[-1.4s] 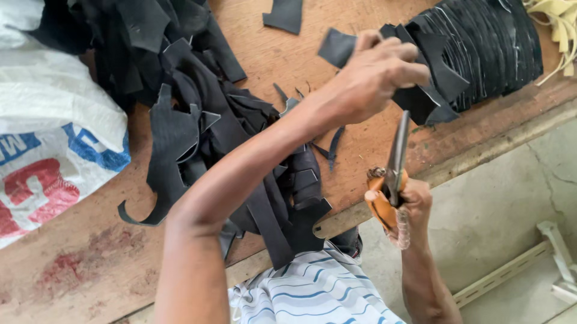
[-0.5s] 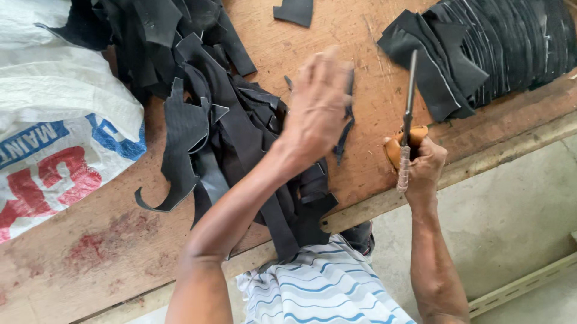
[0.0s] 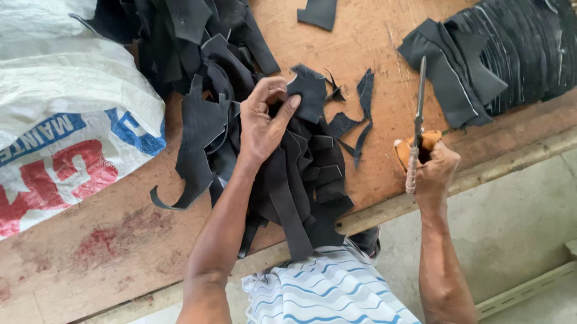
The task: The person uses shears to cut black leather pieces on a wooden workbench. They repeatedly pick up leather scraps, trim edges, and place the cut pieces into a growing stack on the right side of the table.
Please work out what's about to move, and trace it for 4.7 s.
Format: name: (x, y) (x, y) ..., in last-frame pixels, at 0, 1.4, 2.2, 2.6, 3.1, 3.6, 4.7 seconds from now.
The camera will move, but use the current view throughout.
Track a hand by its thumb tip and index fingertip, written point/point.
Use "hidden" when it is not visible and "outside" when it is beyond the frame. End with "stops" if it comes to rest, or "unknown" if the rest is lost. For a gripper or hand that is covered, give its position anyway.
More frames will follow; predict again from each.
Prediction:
orange-handled shears: (417, 140) (421, 120) (414, 104) (424, 160) (345, 150) (343, 124) (346, 119)
small black leather scrap: (307, 92) outside stops
long black leather strip: (272, 176) (272, 176) (274, 93) (279, 80) (265, 54) (278, 74) (271, 78)
left hand: (299, 99)/(291, 85) (349, 114)/(354, 88) (270, 93)/(265, 88) (282, 82)/(279, 62) (277, 57)/(266, 28) (305, 72)/(287, 61) (306, 69)/(288, 59)
right hand: (398, 142)/(410, 148) (401, 123)/(412, 131) (396, 111)/(409, 120) (430, 181)/(403, 157) (364, 165)/(330, 164) (341, 138)/(330, 138) (339, 135)/(332, 140)

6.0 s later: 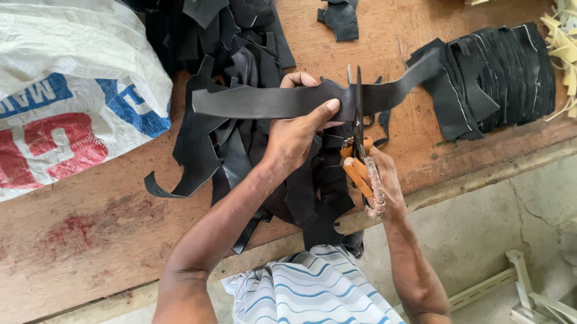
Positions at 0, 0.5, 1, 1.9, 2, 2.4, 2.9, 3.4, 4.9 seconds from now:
orange-handled shears: (360, 144) (351, 164) (394, 164) (399, 162) (397, 162) (385, 160) (381, 165) (384, 166) (389, 161)
long black leather strip: (288, 102) (273, 114) (269, 139) (269, 139) (269, 139) (284, 138) (308, 100) (319, 82) outside
short black leather offcut: hidden (364, 89) (364, 89) outside hidden hidden hidden hidden hidden
left hand: (335, 104)/(314, 85) (317, 122)/(312, 109) (357, 149)/(342, 152) outside unknown
right hand: (347, 159)/(346, 156) (348, 179)/(343, 180) (386, 163)/(380, 161) (394, 161)/(381, 158) (397, 161)/(382, 159) (366, 171)/(370, 170) (367, 176)/(368, 169) (370, 173)/(369, 169) (382, 171)/(375, 170)

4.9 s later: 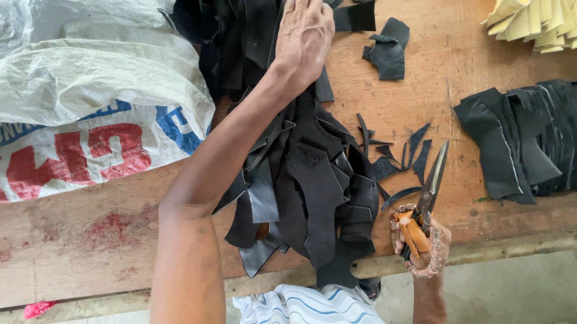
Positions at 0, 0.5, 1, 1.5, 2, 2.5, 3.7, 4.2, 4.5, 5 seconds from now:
orange-handled shears: (423, 209) (428, 213) (432, 214) (418, 235) (393, 264) (425, 237) (421, 217) (420, 211) (423, 205) (425, 193)
wide curved black leather piece: (317, 191) (317, 191) (317, 191) (325, 201) (360, 126) (417, 173) (388, 105) (383, 119) (382, 118) (386, 114)
right hand: (413, 219)/(405, 215) (428, 219)/(409, 212) (431, 221)/(413, 209) (412, 238)/(401, 227) (392, 287)/(374, 263) (408, 252)/(407, 232) (416, 223)/(396, 208) (400, 220)/(399, 213) (407, 220)/(400, 215) (405, 208)/(400, 199)

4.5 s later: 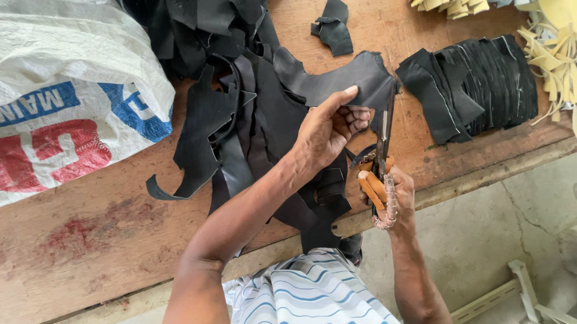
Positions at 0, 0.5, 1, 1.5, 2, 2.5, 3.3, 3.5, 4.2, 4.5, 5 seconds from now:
orange-handled shears: (382, 157) (382, 145) (384, 144) (390, 146) (380, 160) (374, 176) (371, 172) (374, 171) stops
wide curved black leather piece: (335, 81) (338, 75) (338, 84) (337, 94) (330, 98) (350, 95) (344, 82) stops
left hand: (351, 92)/(354, 101) (381, 97)/(373, 92) (377, 98)/(373, 102) (381, 111)/(379, 118) (366, 115)/(369, 126) (357, 125)/(356, 113) (353, 127)/(348, 87) (357, 125)/(348, 85) (357, 119)/(348, 78) stops
right hand: (371, 173)/(365, 172) (368, 161)/(363, 156) (372, 156)/(365, 152) (386, 152)/(370, 148) (368, 172)/(363, 169) (361, 189)/(361, 176) (358, 189)/(358, 177) (360, 187)/(360, 173) (359, 181)/(360, 174) (359, 180)/(359, 175) (365, 180)/(361, 176)

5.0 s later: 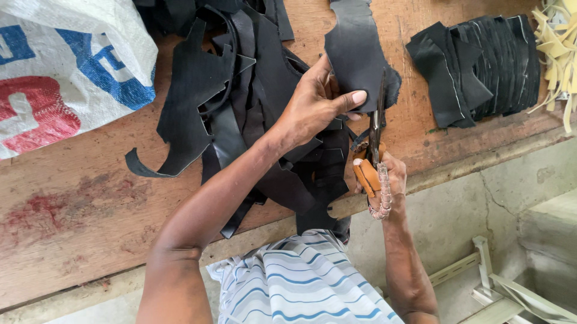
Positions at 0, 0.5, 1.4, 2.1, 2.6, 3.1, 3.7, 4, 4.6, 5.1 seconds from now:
wide curved black leather piece: (355, 52) (353, 59) (359, 56) (360, 59) (363, 59) (370, 61) (367, 70) (374, 71) (376, 72) (375, 80)
left hand: (362, 94)/(356, 44) (359, 96)/(354, 49) (366, 96)/(365, 58) (363, 98)/(364, 65) (363, 90)/(360, 45) (368, 97)/(368, 48) (366, 103)/(367, 47) (367, 91)/(372, 52) (368, 94)/(376, 53) (365, 90)/(371, 79)

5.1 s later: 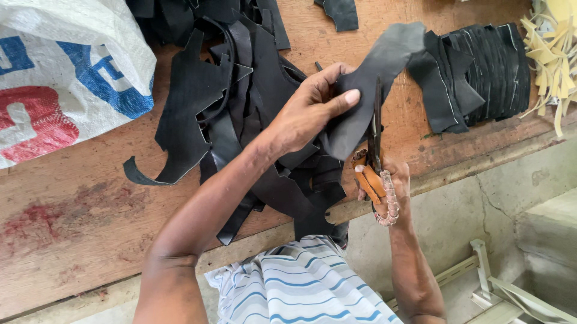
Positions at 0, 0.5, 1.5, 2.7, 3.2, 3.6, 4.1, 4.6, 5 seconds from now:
orange-handled shears: (375, 153) (377, 149) (382, 149) (386, 149) (387, 148) (390, 187) (385, 118) (385, 118) (384, 122)
wide curved black leather piece: (370, 86) (377, 84) (384, 84) (380, 81) (382, 80) (384, 91) (366, 96) stops
left hand: (359, 96)/(365, 85) (366, 97)/(371, 97) (368, 106)/(375, 106) (371, 111)/(380, 98) (371, 109)/(381, 97) (371, 112)/(383, 94) (366, 98)/(377, 87) stops
right hand: (362, 168)/(357, 161) (362, 157)/(358, 151) (367, 154)/(362, 154) (373, 150)/(361, 152) (376, 156)/(364, 156) (380, 160)/(365, 166) (368, 160)/(360, 157) (367, 170)/(365, 156) (364, 167)/(363, 155)

